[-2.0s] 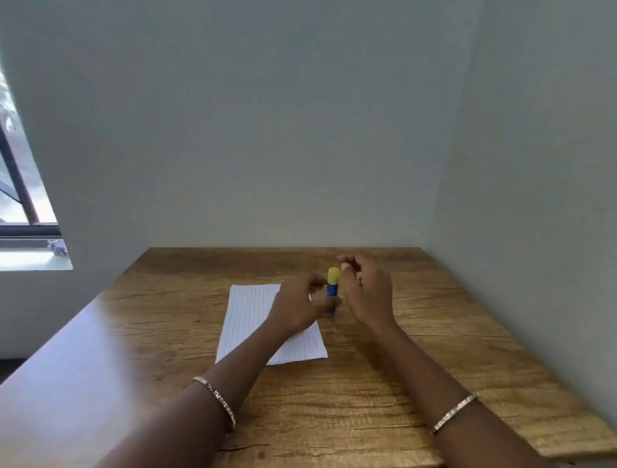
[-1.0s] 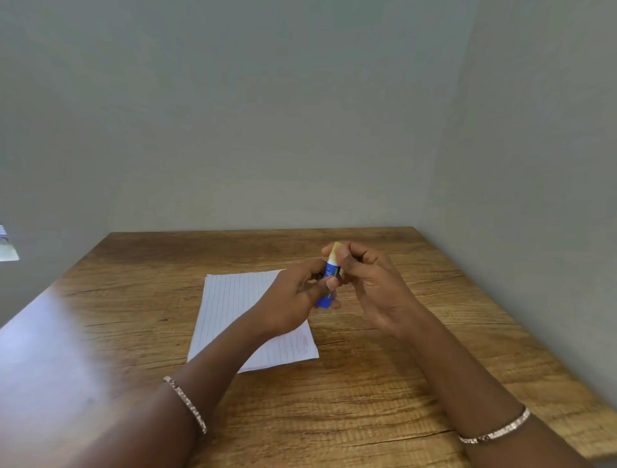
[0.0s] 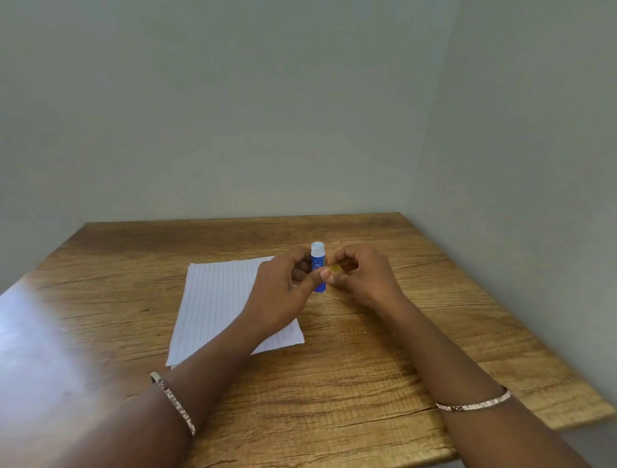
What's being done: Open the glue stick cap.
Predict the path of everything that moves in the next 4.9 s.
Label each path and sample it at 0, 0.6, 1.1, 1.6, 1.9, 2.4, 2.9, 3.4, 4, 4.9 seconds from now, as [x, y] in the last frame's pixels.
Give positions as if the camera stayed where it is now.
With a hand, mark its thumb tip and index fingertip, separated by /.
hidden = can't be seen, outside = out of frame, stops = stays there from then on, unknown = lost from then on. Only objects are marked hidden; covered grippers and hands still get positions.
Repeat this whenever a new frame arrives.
blue glue stick: [318, 267] [288, 242] [286, 242] [291, 241] [288, 238] [287, 240] [288, 239] [286, 239] [291, 241] [320, 267]
left hand: [328, 269]/[321, 255] [296, 234]/[290, 234] [300, 235]/[285, 242] [302, 238]/[293, 237] [296, 233]/[289, 233] [298, 234]/[289, 236] [298, 236]/[291, 236] [296, 237]/[288, 237] [303, 240]/[289, 243] [285, 263]/[278, 257]
right hand: [323, 277]/[327, 264] [301, 263]/[301, 256] [297, 268]/[299, 261] [308, 250]/[293, 268] [303, 246]/[287, 263] [302, 250]/[286, 265] [297, 262]/[303, 251] [293, 269]/[303, 249] [291, 266]/[297, 250] [305, 285]/[314, 274]

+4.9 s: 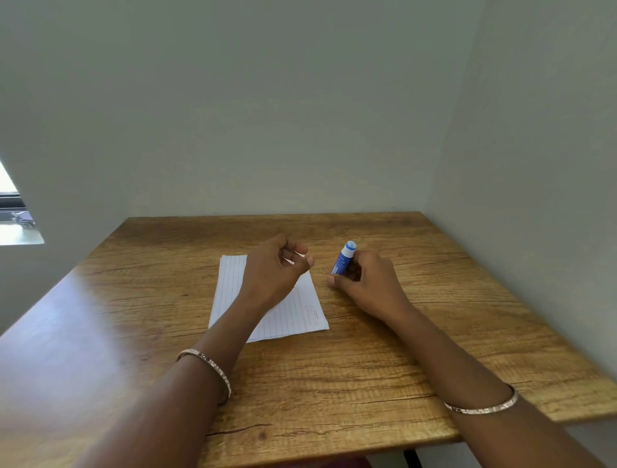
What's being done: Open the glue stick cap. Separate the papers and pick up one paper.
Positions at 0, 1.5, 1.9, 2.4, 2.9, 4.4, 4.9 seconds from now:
single lined paper sheet: [268, 295] [242, 293] [206, 280] [211, 270] [213, 273] [374, 344] [371, 343]
stack of lined papers: [268, 297] [243, 294] [208, 282] [216, 274] [219, 278] [215, 285] [215, 285]
left hand: [311, 255]/[304, 250] [214, 250]/[207, 253] [167, 231]/[166, 233] [163, 206]/[167, 209] [165, 223]/[164, 222] [287, 270]/[282, 255] [315, 330]/[316, 303]
right hand: [329, 277]/[337, 267] [260, 334]/[269, 293] [224, 331]/[235, 288] [249, 249]/[269, 238] [252, 256]/[264, 258] [343, 300]/[358, 301] [342, 286]/[360, 273]

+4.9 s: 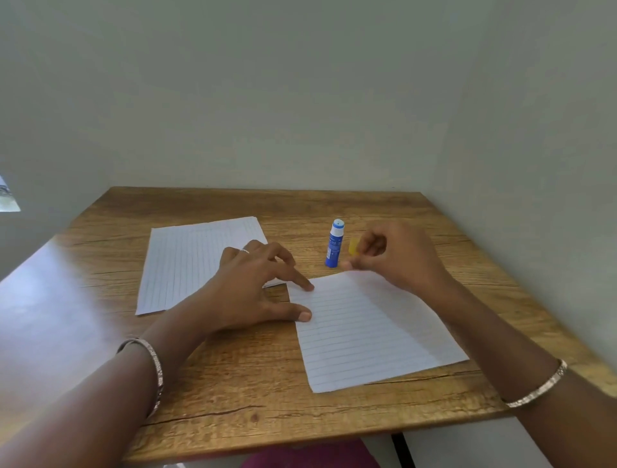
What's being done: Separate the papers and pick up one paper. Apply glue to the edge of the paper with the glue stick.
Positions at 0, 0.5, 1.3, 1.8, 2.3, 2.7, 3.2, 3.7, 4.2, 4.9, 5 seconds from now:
blue glue stick: [335, 244] [335, 232] [323, 248] [302, 254] [298, 259] [294, 259] [300, 258] [310, 257] [321, 254] [332, 251] [334, 251]
single lined paper sheet: [369, 324] [353, 318] stops
left hand: [311, 310]/[313, 283] [303, 277]/[297, 250] [287, 266]/[280, 256] [277, 275]/[277, 252] [282, 278]/[281, 252] [284, 278]/[279, 247] [283, 280]/[282, 243] [281, 282]/[295, 250] stops
right hand: [340, 266]/[359, 253] [329, 225]/[333, 223] [309, 260]/[310, 255] [290, 257]/[296, 264] [286, 260]/[293, 269] [282, 264]/[291, 268] [289, 264]/[299, 268] [298, 264]/[308, 269] [310, 262]/[315, 267] [322, 259]/[327, 263] [323, 258]/[328, 263]

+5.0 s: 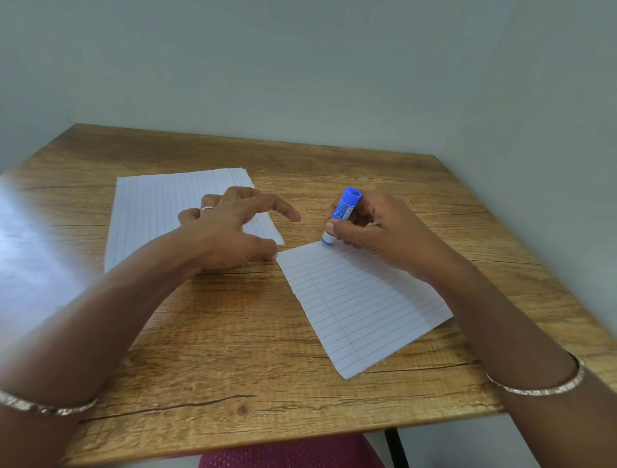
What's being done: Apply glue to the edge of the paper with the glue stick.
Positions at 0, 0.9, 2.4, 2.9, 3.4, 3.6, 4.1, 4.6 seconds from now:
blue glue stick: [341, 215] [359, 211] [392, 204] [402, 201] [411, 194] [405, 202] [400, 206] [412, 215]
left hand: [277, 252]/[298, 216] [286, 256]/[315, 228] [288, 251]/[318, 229] [289, 253]/[319, 225] [325, 206]/[358, 209] [386, 228]/[390, 219] [403, 252]/[383, 221] [410, 257]/[381, 221]
right hand: [328, 223]/[333, 228] [347, 222]/[350, 225] [378, 212]/[381, 212] [389, 207]/[394, 205] [398, 197]/[400, 201] [394, 208]/[399, 206] [389, 219]/[395, 215] [401, 227]/[406, 221]

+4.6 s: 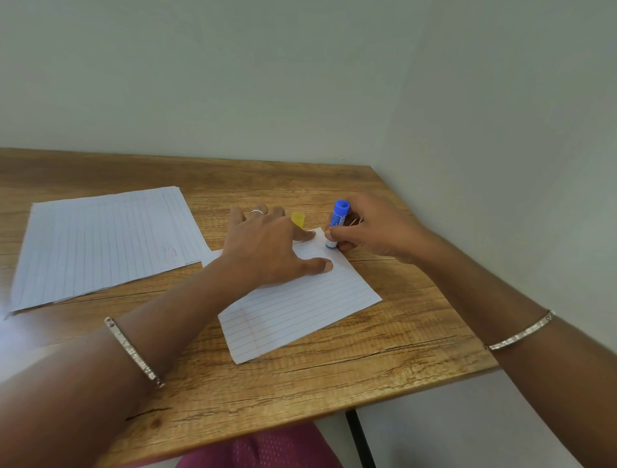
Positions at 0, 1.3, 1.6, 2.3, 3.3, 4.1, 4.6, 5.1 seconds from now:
blue glue stick: [336, 223] [355, 240] [354, 238] [375, 262] [433, 245] [388, 231] [384, 228] [360, 224]
single lined paper sheet: [281, 291] [281, 291] [281, 291] [281, 291] [300, 306] [304, 315] [303, 309] [303, 307]
left hand: [333, 261]/[312, 229] [333, 263]/[312, 229] [332, 263]/[311, 229] [332, 264]/[311, 229] [338, 263]/[295, 234] [354, 300]/[352, 263] [358, 295]/[335, 245] [356, 291]/[340, 245]
right hand: [328, 235]/[333, 228] [345, 250]/[354, 253] [340, 245]/[351, 249] [361, 271]/[371, 277] [414, 242]/[408, 255] [380, 231]/[400, 211] [375, 230]/[401, 209] [351, 228]/[367, 203]

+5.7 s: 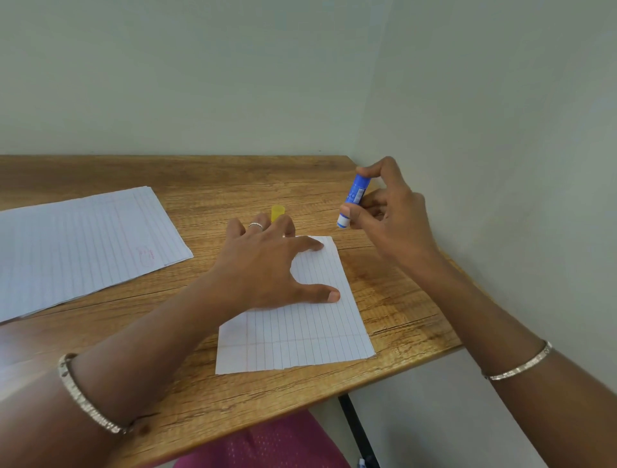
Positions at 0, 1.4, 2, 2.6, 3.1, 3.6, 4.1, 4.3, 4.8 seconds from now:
blue glue stick: [353, 201] [340, 222] [337, 231] [338, 241] [346, 248] [356, 263] [365, 293] [373, 309] [370, 301]
left hand: [339, 290]/[321, 235] [339, 289]/[320, 230] [341, 290]/[323, 229] [340, 292]/[321, 229] [341, 292]/[320, 230] [340, 293]/[320, 231] [342, 293]/[319, 230] [342, 293]/[317, 229] [341, 291]/[310, 229]
right hand: [341, 206]/[358, 179] [331, 227]/[347, 198] [327, 238]/[338, 204] [328, 247]/[342, 215] [335, 255]/[349, 221] [344, 271]/[359, 236] [351, 303]/[368, 266] [360, 320]/[375, 279] [357, 313]/[374, 273]

